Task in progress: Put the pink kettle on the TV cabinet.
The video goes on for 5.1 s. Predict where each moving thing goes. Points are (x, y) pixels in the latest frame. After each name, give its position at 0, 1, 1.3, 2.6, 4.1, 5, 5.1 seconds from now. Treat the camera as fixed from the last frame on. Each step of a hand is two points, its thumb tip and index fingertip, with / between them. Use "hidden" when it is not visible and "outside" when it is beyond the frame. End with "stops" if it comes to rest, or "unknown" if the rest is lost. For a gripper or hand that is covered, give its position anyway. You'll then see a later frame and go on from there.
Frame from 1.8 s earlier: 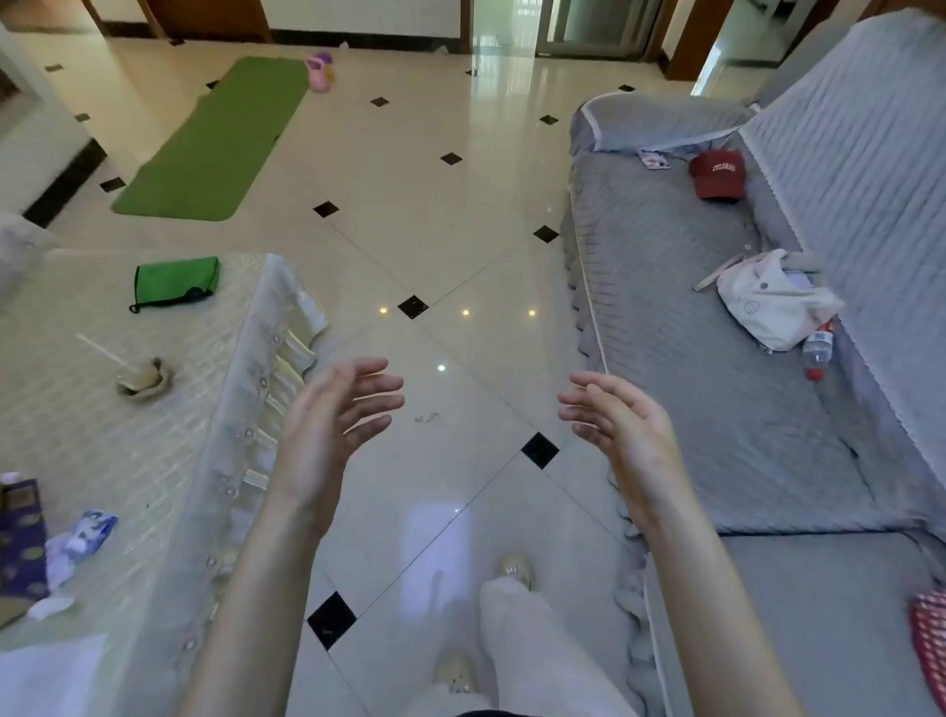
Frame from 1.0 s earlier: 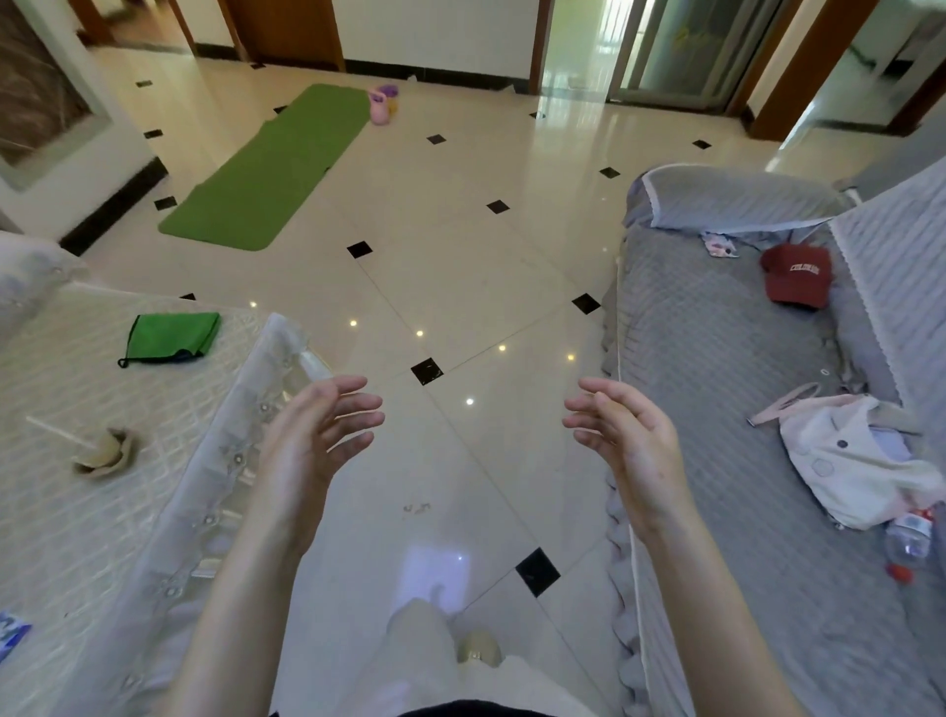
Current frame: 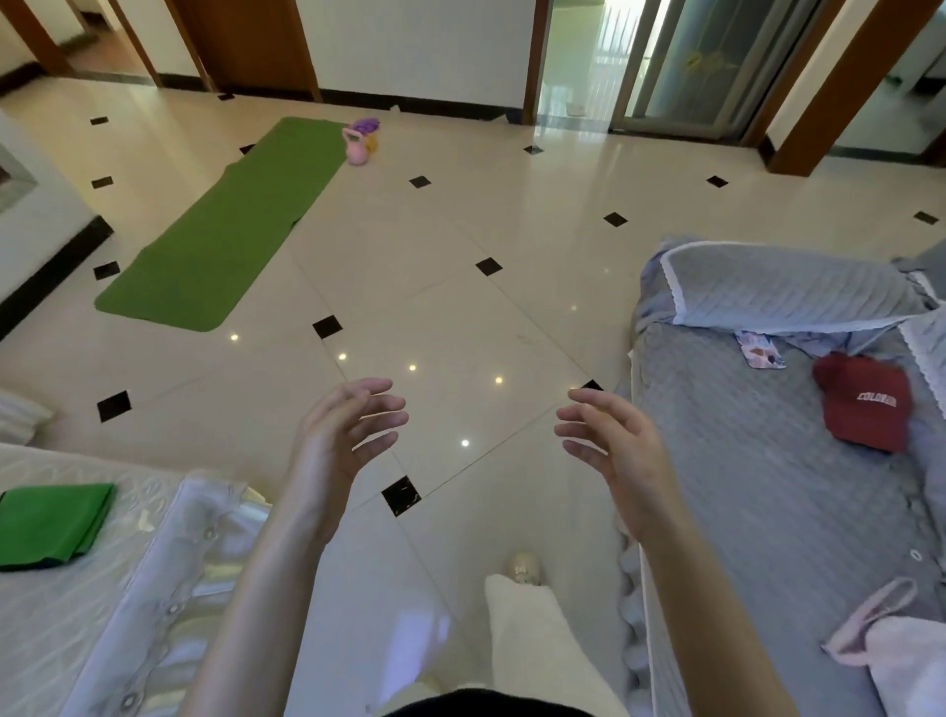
left hand: (368, 395)/(393, 385) (435, 117)/(440, 120) (433, 60)/(440, 65) outside outside outside outside
right hand: (581, 409)/(566, 396) (547, 141)/(539, 136) (527, 92)/(520, 85) outside outside outside outside

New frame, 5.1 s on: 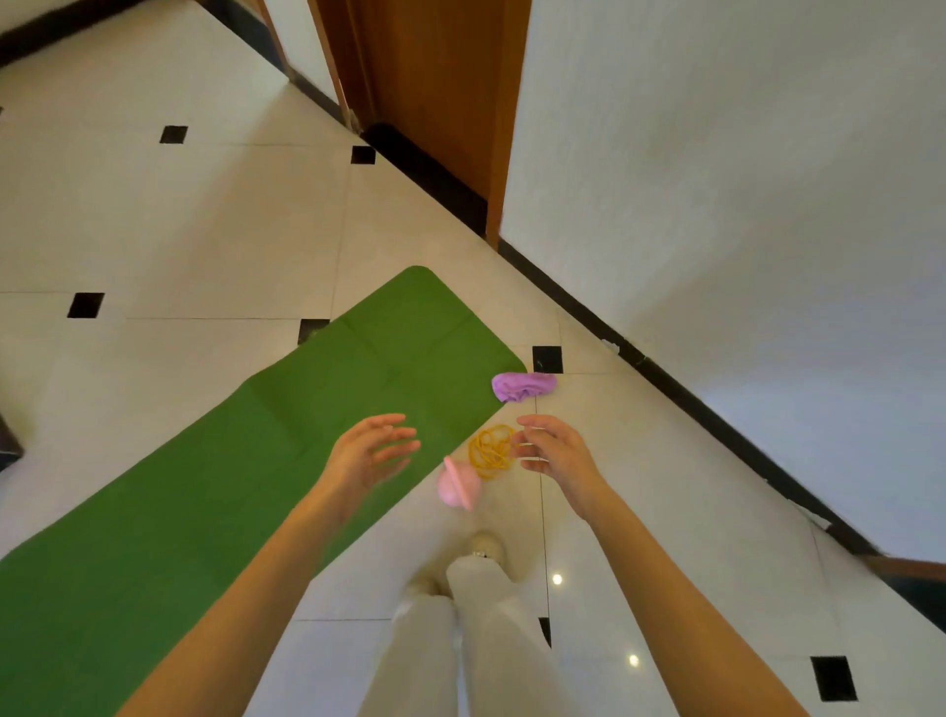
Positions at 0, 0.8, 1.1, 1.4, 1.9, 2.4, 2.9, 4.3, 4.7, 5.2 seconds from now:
pink kettlebell: (458, 485) (458, 485) (460, 483) (464, 480) (471, 482) (456, 464) (412, 493) outside outside hidden
left hand: (394, 431)/(405, 419) (435, 468)/(441, 468) (447, 463)/(451, 467) (458, 465)/(460, 471) (460, 466)/(455, 476) (425, 426)/(444, 431) (354, 422)/(398, 434) outside unknown
right hand: (525, 432)/(516, 423) (476, 478)/(476, 467) (464, 486)/(468, 474) (460, 487)/(459, 485) (471, 491)/(474, 488) (443, 452)/(440, 464) (412, 429)/(383, 472) outside unknown

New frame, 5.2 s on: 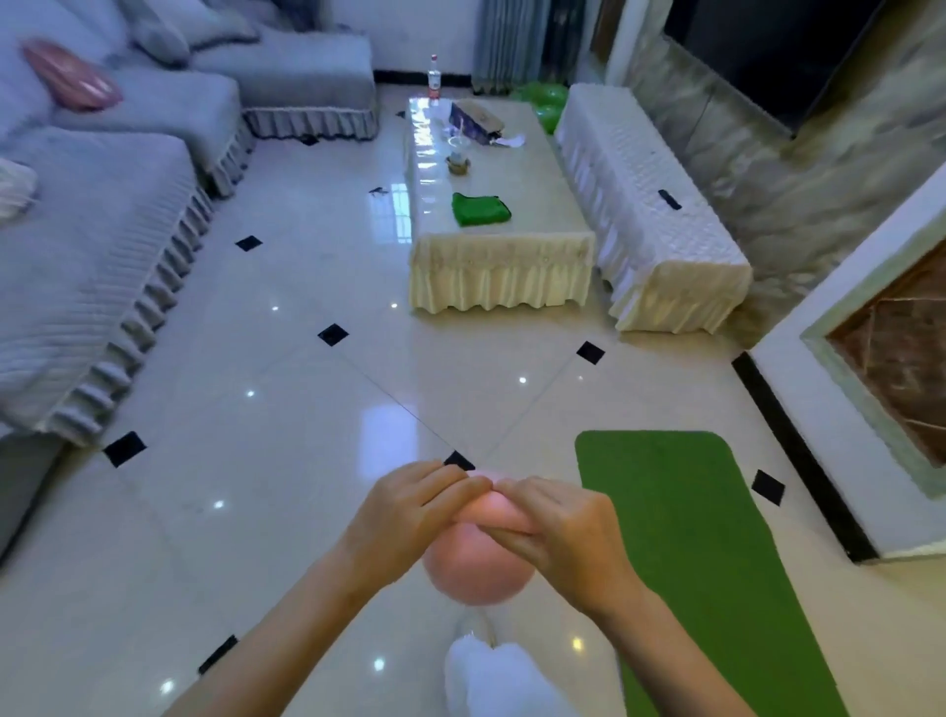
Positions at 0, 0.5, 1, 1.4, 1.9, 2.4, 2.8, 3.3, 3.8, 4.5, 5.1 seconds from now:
pink kettlebell: (479, 545) (350, 349) (249, 262) (254, 179) (267, 105) (258, 58) (273, 35) (294, 3) outside outside outside
left hand: (467, 487)/(487, 473) (338, 327)/(343, 314) (245, 239)/(247, 232) (244, 159)/(246, 157) (259, 89)/(257, 81) (256, 46)/(255, 38) (272, 32)/(272, 22) outside outside outside outside
right hand: (481, 512)/(491, 490) (341, 320)/(349, 315) (259, 248)/(257, 240) (256, 168)/(265, 172) (266, 93)/(271, 93) (261, 49)/(267, 52) (271, 13)/(279, 29) outside outside outside outside

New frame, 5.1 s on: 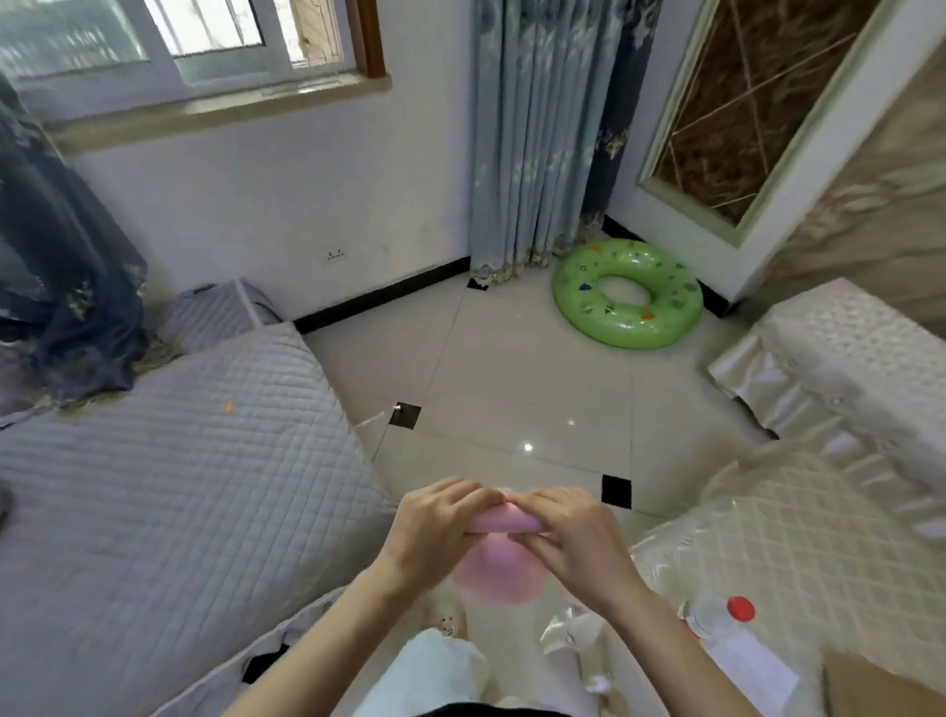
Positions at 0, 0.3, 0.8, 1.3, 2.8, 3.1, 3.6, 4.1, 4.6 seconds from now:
pink kettlebell: (501, 554) (506, 456) (556, 377) (635, 301) (845, 278) (895, 303) outside outside outside
left hand: (497, 512)/(500, 499) (503, 404)/(513, 385) (565, 305)/(575, 303) (648, 229)/(666, 229) (893, 222)/(910, 220) outside outside outside outside
right hand: (506, 526)/(498, 496) (517, 413)/(510, 384) (577, 309)/(573, 297) (669, 231)/(663, 224) (915, 199)/(906, 227) outside outside outside outside

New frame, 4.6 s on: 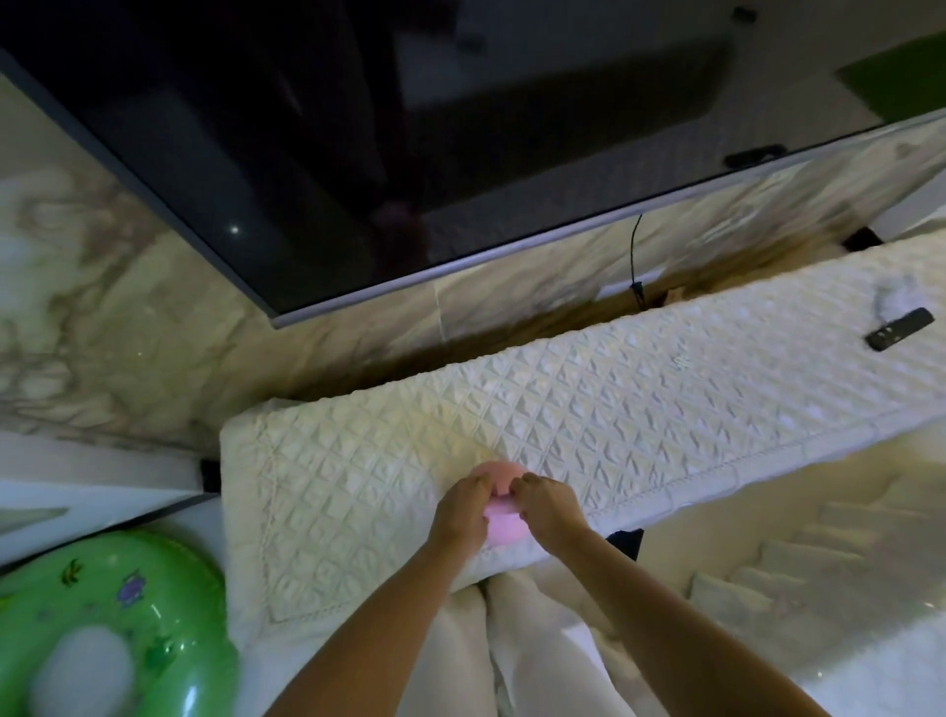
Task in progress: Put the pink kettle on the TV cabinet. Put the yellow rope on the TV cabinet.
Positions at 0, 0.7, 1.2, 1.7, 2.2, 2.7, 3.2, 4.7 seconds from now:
left hand: (487, 499)/(495, 478) (473, 494)/(484, 482) (440, 535)/(461, 512) (259, 624)/(250, 590) outside unknown
right hand: (522, 498)/(515, 486) (517, 503)/(507, 493) (526, 505)/(514, 499) (477, 537)/(441, 530) outside unknown

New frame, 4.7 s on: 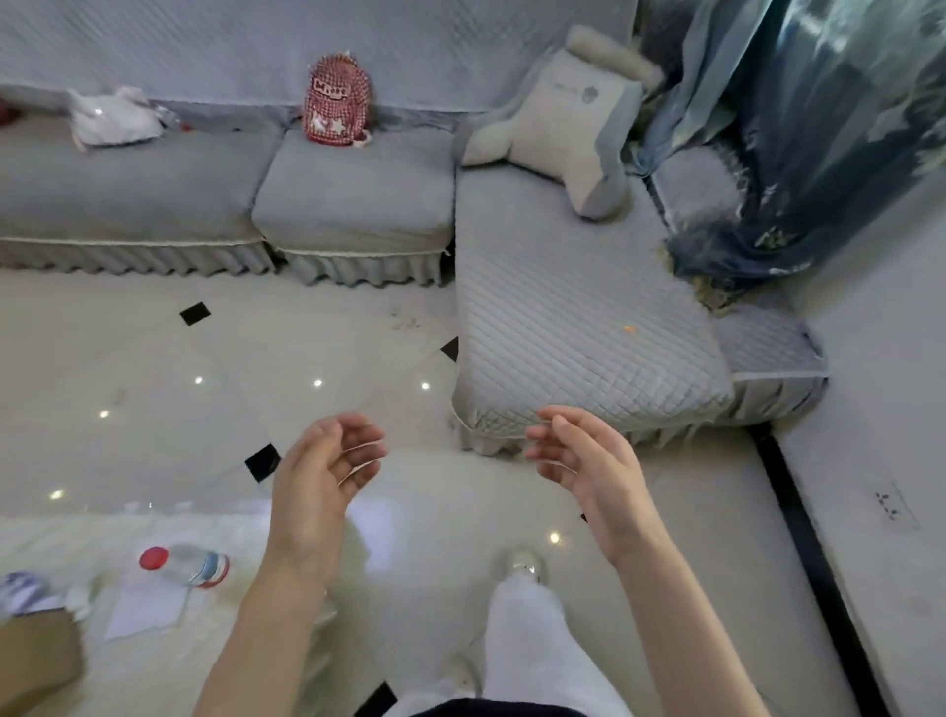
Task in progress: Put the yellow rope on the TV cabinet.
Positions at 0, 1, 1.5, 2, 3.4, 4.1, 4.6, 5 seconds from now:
left hand: (338, 423)/(367, 419) (157, 254)/(170, 237) outside outside outside outside outside outside
right hand: (552, 420)/(533, 414) (292, 176)/(279, 174) (114, 131)/(102, 131) outside outside outside outside outside

